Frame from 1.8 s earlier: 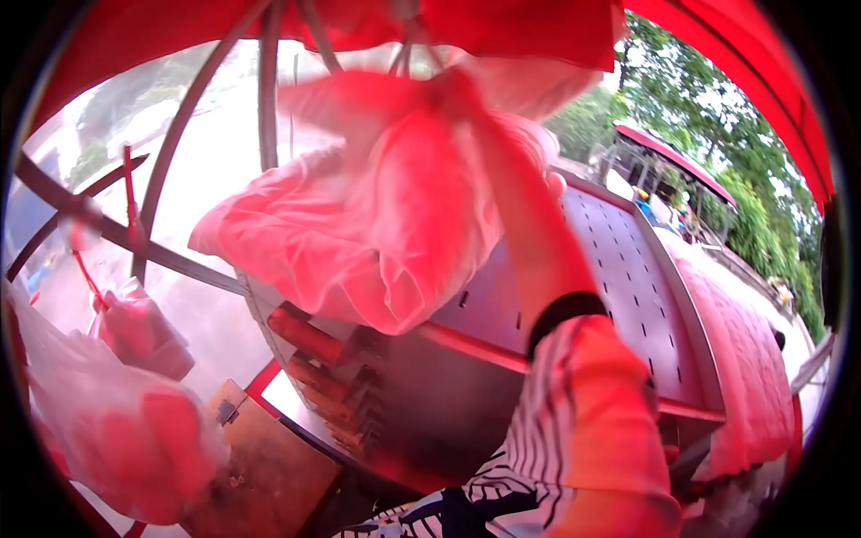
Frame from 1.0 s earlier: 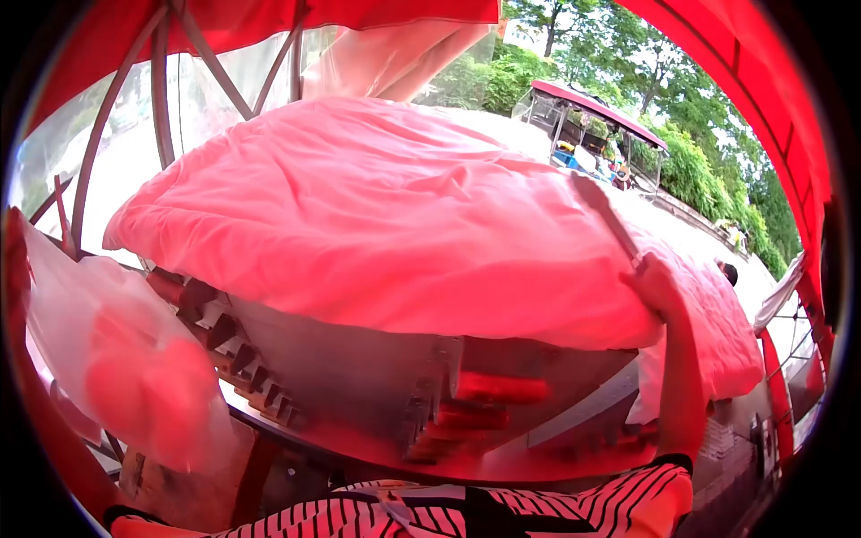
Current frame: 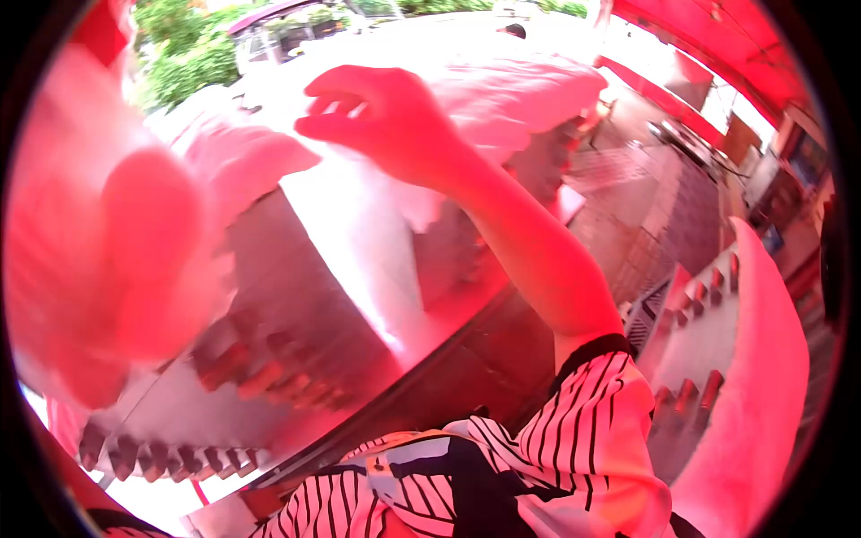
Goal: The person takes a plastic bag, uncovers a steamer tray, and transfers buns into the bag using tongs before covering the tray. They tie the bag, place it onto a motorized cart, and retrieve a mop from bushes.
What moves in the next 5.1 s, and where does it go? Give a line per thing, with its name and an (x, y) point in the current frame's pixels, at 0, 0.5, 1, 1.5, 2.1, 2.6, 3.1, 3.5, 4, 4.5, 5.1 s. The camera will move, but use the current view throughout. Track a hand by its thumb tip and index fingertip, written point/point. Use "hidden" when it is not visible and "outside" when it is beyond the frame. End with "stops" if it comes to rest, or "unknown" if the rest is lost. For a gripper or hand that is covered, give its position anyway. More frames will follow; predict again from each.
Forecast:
plastic bag of buns: (570, 285) (679, 160) (665, 175) (668, 149) (701, 138) (750, 168) (765, 179) (768, 191) (772, 190) (760, 177) (768, 175)

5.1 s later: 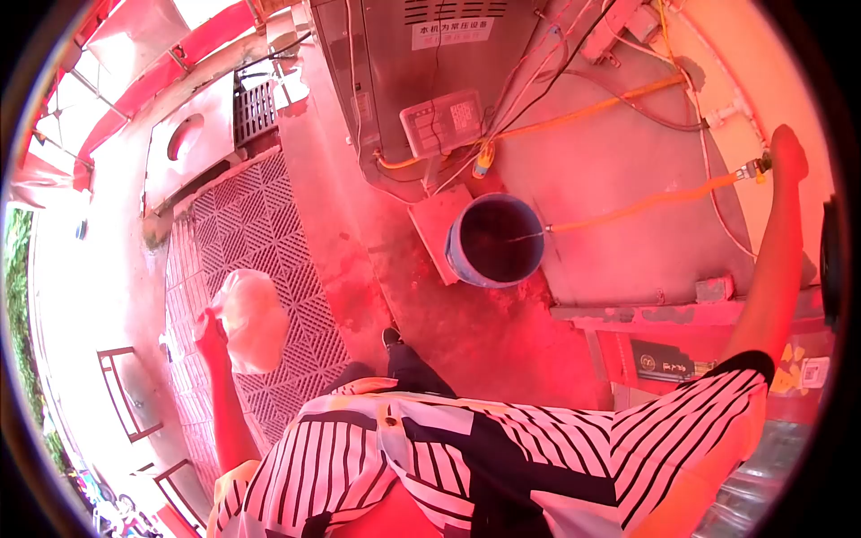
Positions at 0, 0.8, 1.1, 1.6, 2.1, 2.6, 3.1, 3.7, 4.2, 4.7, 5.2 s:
plastic bag of buns: (252, 320) (293, 320) (285, 325) (269, 324) (199, 382) (134, 415) (78, 384) (62, 354) (56, 355) (71, 377) (77, 377)
left hand: (207, 309)/(219, 311) (258, 322)/(269, 328) (258, 331)/(269, 335) (247, 334)/(256, 336) (178, 367)/(179, 356) (116, 391)/(119, 388) (70, 378)/(70, 376) (56, 353)/(57, 354) (54, 354)/(55, 355) (70, 375)/(71, 375) (78, 378)/(78, 378)
right hand: (778, 134)/(787, 142) (486, 272)/(469, 285) (479, 266)/(474, 263) (459, 251)/(448, 252) (178, 363)/(173, 360) (123, 393)/(124, 390) (71, 377)/(72, 382) (60, 353)/(61, 355) (55, 354)/(56, 355) (68, 372)/(69, 372) (75, 376)/(75, 376)

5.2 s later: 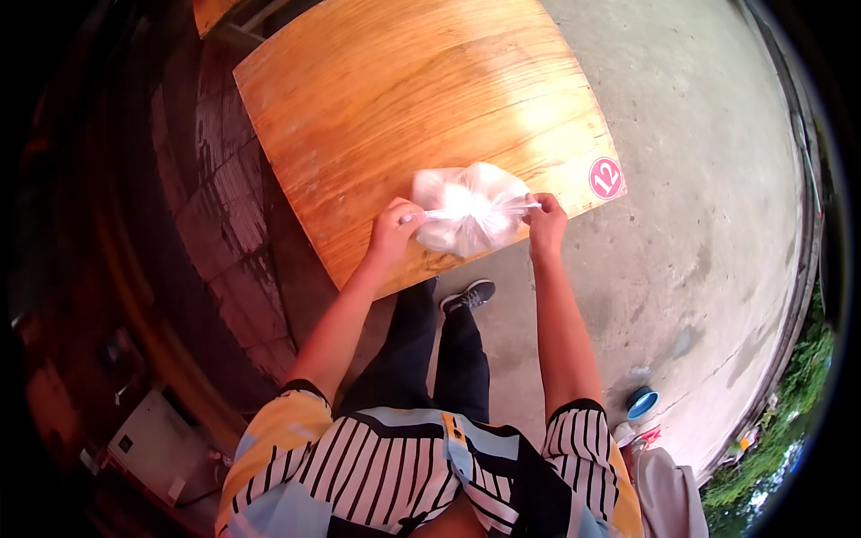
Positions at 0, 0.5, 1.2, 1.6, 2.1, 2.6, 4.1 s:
plastic bag of buns: (468, 208) (548, 223) (813, 186) hidden hidden hidden hidden
left hand: (425, 217)/(422, 220) (499, 192)/(505, 198) unknown
right hand: (530, 202)/(531, 202) (608, 230)/(605, 236) unknown

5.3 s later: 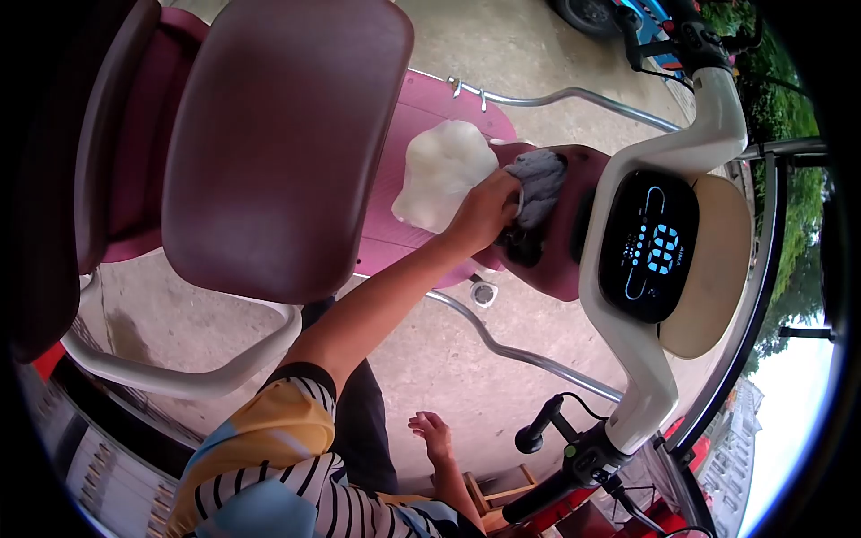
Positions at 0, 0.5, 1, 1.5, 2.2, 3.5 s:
plastic bag of buns: (444, 172) (453, 176) (446, 177) (446, 222) hidden hidden
left hand: (513, 207)/(520, 191) (515, 209)/(521, 194) (470, 218)/(476, 195) (384, 381)/(383, 371) (309, 415)/(313, 398) (663, 355)/(661, 346)

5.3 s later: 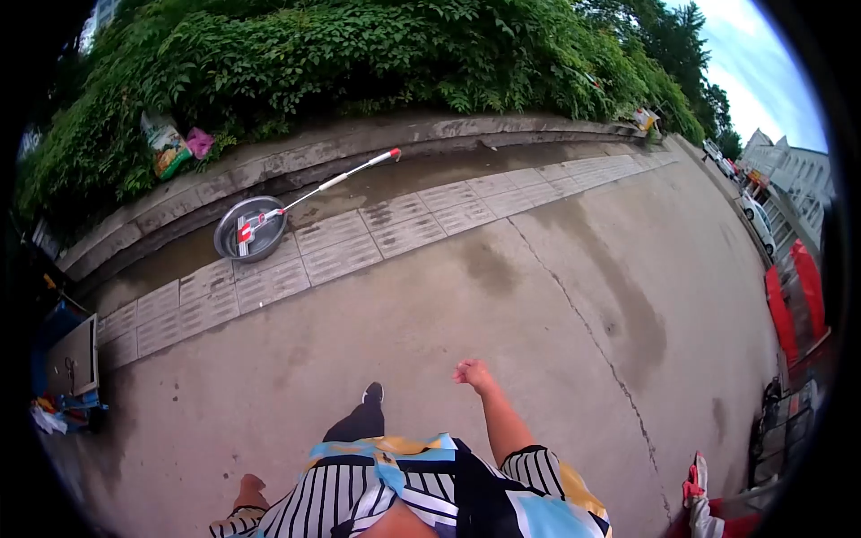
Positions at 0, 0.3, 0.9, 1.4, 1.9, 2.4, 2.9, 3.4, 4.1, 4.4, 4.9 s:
white-handled mop with gray strings: hidden hidden (592, 76) (592, 76) (592, 76) (592, 76) (592, 76) (596, 64) (584, 58) (588, 55) (609, 65)
left hand: (263, 480)/(259, 477) (357, 285)/(356, 287) (447, 196)/(447, 198) (554, 147)/(552, 148) (573, 135)/(571, 136) (596, 104)/(594, 105) (600, 87)/(597, 88) (602, 75)/(601, 76) (598, 87)/(597, 86) (598, 89)/(597, 88) (618, 107)/(618, 107)
right hand: (459, 370)/(456, 374) (513, 360)/(511, 363) (567, 208)/(564, 209) (606, 213)/(604, 214) (626, 166)/(624, 167) (630, 170)/(628, 172) (614, 105)/(613, 106) (589, 68)/(586, 69) (586, 63)/(587, 65) (592, 63)/(593, 64) (620, 78)/(620, 78)

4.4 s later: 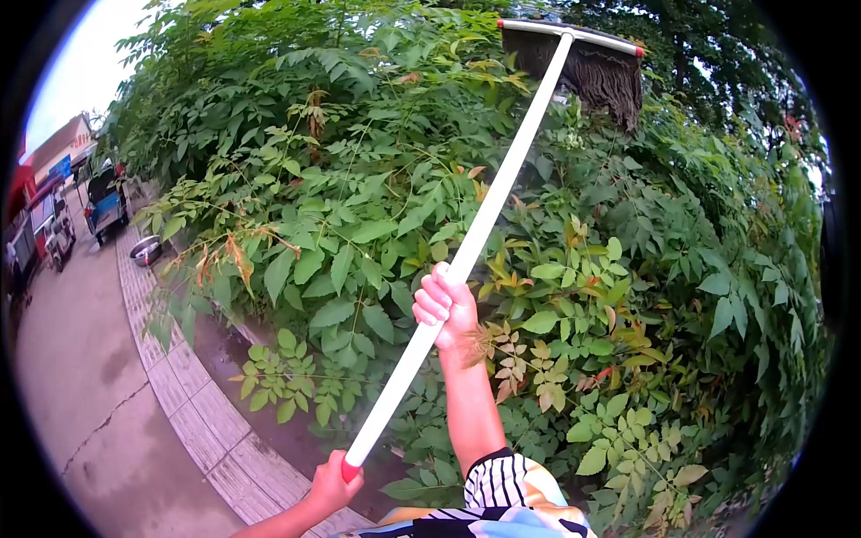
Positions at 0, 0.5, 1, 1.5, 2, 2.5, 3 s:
white-handled mop with gray strings: (496, 196) (107, 264) (102, 491) (77, 459) (59, 426) (51, 383) (51, 342)
left hand: (360, 471)/(344, 458) outside/(179, 536) unknown
right hand: (442, 273)/(445, 280) (68, 427)/(67, 420) (122, 513)/(128, 516) (104, 482)/(107, 484) (79, 452)/(81, 454) (66, 406)/(65, 407) (61, 362)/(60, 364)

